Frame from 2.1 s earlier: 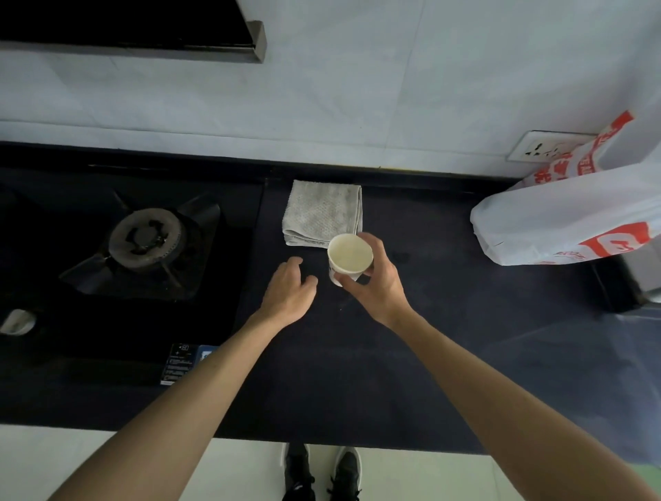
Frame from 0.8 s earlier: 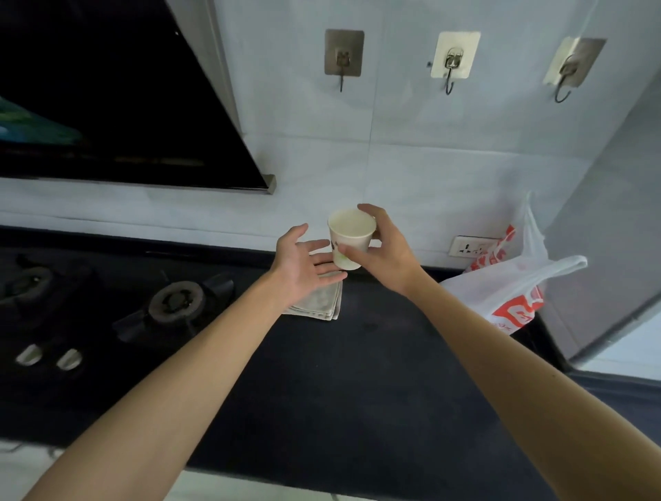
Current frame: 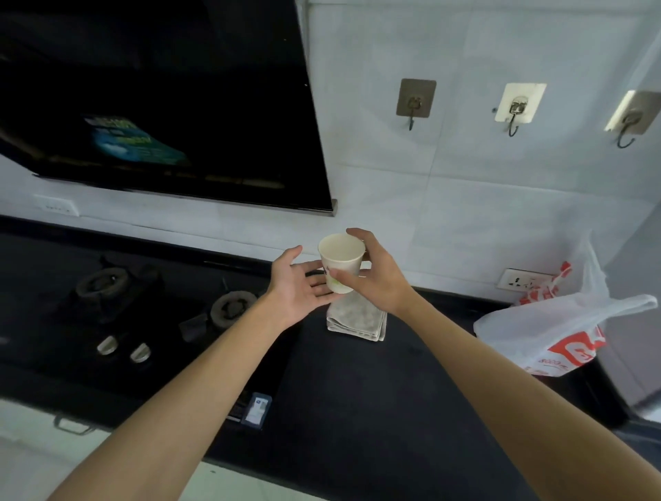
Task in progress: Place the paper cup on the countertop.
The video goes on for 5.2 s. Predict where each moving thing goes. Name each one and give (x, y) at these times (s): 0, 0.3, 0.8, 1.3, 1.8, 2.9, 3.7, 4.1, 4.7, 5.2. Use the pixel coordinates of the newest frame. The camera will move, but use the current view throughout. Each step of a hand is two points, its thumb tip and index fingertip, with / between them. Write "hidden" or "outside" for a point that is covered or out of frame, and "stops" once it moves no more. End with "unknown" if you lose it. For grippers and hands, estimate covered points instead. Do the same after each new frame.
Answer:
white paper cup: (342, 260) (222, 266) outside outside outside outside outside outside outside outside
left hand: (307, 249)/(331, 266) (205, 254)/(240, 268) outside outside outside outside outside outside outside outside
right hand: (331, 271)/(347, 232) (231, 274)/(248, 230) outside outside outside outside outside outside outside outside

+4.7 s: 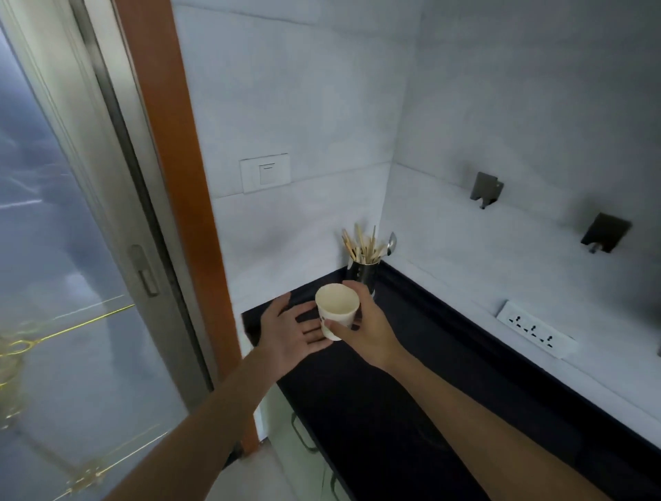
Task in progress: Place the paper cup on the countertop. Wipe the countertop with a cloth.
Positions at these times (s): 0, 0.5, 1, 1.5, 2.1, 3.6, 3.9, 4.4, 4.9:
white paper cup: (337, 309) (389, 298) (409, 321) (403, 365) (407, 370) hidden (432, 427) hidden hidden
left hand: (294, 296)/(317, 308) (364, 286)/(381, 304) (395, 313)/(409, 334) (390, 353)/(398, 371) (396, 357)/(403, 369) outside outside unknown
right hand: (327, 324)/(341, 286) (380, 313)/(406, 291) (403, 341)/(435, 329) (392, 379)/(423, 370) (393, 383)/(422, 376) outside outside unknown

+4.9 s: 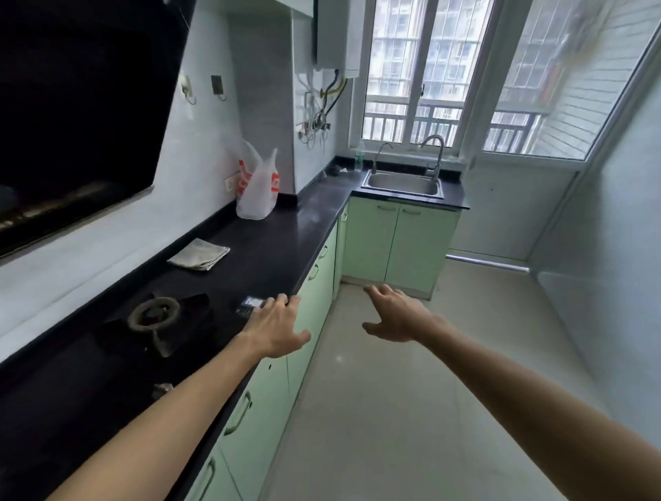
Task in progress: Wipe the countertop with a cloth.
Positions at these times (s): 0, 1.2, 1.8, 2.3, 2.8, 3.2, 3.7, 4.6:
left hand: (309, 330)/(296, 295) (382, 234)/(373, 221) (390, 212)/(381, 199) (354, 190)/(346, 180) (306, 182)/(294, 172) (264, 190)/(247, 185) (244, 218)/(227, 218) (246, 266)/(225, 270)
right hand: (362, 325)/(367, 286) (417, 239)/(424, 220) (418, 218)/(422, 201) (374, 192)/(378, 178) (321, 184)/(321, 171) (282, 190)/(275, 180) (253, 211)/(240, 204) (224, 251)/(209, 242)

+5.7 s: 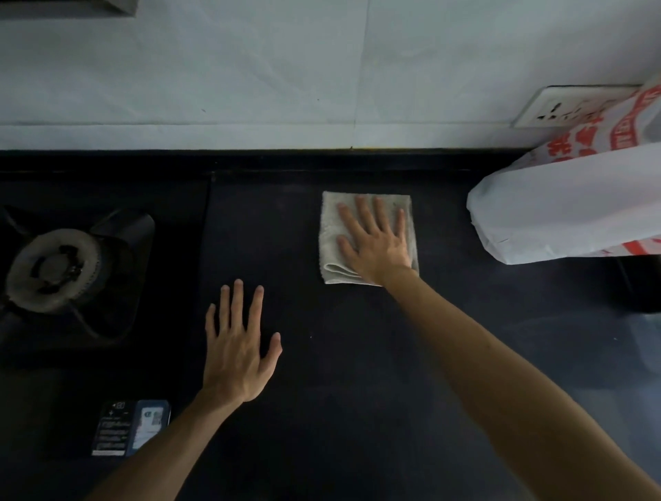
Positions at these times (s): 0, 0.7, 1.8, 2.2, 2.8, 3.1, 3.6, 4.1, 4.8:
folded grey cloth: (368, 238) (362, 246) (354, 293) (334, 341) (390, 356) (410, 294) (402, 317) (295, 257) (327, 289)
right hand: (342, 237)/(345, 204) (335, 246)/(337, 212) (324, 293)/(325, 255) (303, 348)/(299, 304) (362, 357)/(359, 312) (382, 297)/(381, 258) (374, 315)/(381, 274) (266, 260)/(273, 225) (290, 300)/(298, 254)

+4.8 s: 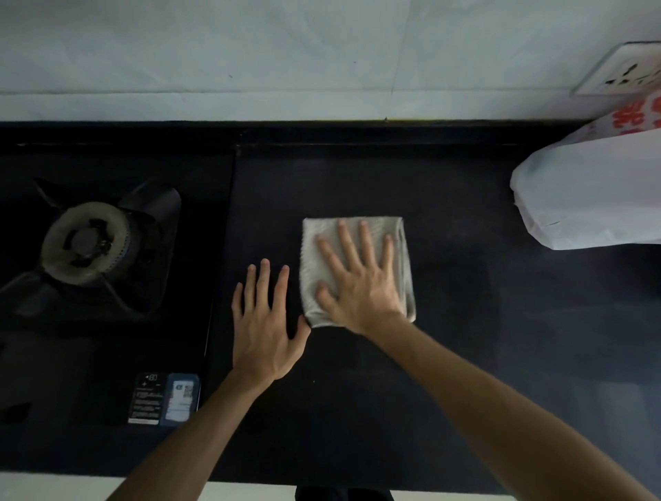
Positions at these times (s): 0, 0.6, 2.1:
folded grey cloth: (356, 271) (379, 297) (317, 200)
right hand: (319, 281)/(327, 234) (341, 307)/(348, 257) (280, 207)/(288, 168)

